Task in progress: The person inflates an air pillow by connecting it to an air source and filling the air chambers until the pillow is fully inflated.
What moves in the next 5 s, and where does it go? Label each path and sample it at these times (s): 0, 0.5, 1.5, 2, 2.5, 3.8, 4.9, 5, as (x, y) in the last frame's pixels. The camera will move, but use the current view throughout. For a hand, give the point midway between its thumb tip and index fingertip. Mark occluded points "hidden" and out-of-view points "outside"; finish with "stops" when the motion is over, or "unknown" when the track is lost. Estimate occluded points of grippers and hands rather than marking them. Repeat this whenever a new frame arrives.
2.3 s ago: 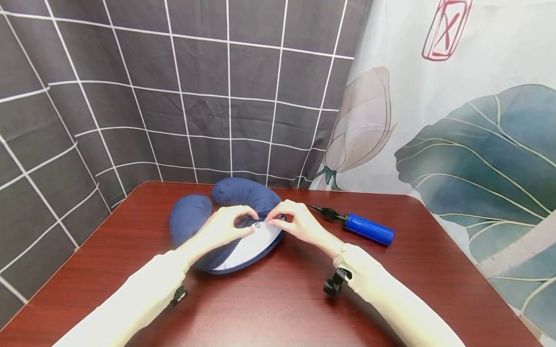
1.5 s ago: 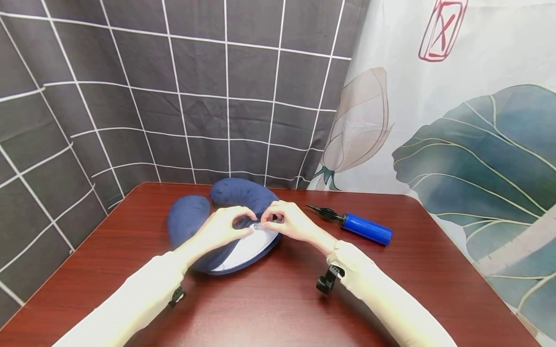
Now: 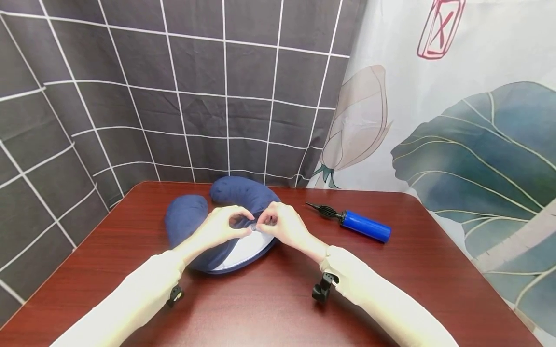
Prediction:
right hand: (261, 226) (262, 230) (260, 238) (260, 238) (266, 222) (281, 233) stops

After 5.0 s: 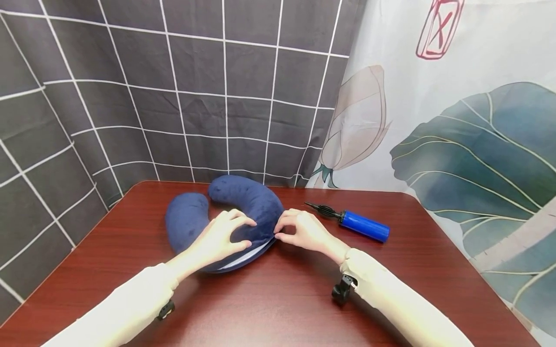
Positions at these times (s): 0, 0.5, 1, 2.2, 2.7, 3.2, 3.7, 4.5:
navy blue U-shaped neck pillow: (246, 231) (246, 232) (246, 232) (246, 231) (246, 230) (258, 222) stops
left hand: (256, 235) (256, 237) (256, 238) (256, 236) (259, 233) (270, 223) (268, 226) (256, 241)
right hand: (279, 235) (291, 213) (288, 219) (281, 241) (280, 240) (289, 228) (289, 224) (287, 231)

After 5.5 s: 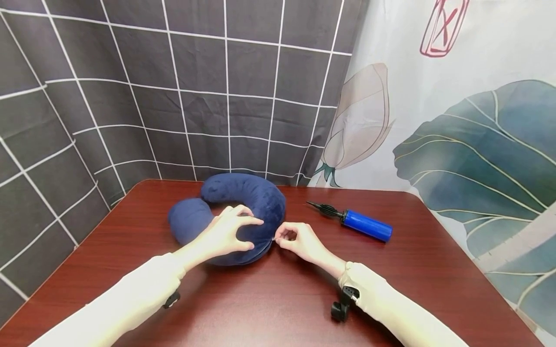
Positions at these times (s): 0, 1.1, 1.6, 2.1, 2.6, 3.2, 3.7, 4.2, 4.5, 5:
navy blue U-shaped neck pillow: (261, 215) (260, 210) (260, 209) (261, 208) (261, 204) (261, 203) (261, 201) (261, 201) (260, 196) (259, 192)
left hand: (261, 236) (248, 243) (249, 243) (251, 242) (259, 237) (257, 236) (214, 227) (209, 230) (220, 232) (233, 235)
right hand: (279, 241) (282, 232) (282, 235) (278, 246) (271, 257) (273, 254) (283, 249) (288, 247) (291, 244) (298, 238)

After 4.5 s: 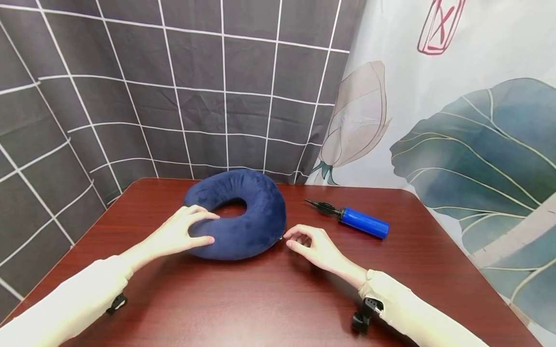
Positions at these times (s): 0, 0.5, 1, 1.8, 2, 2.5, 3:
left hand: (218, 231) (231, 233) (240, 237) (246, 238) (249, 239) (252, 242) (251, 234)
right hand: (289, 242) (296, 236) (301, 233) (302, 224) (300, 220) (291, 219) (289, 216)

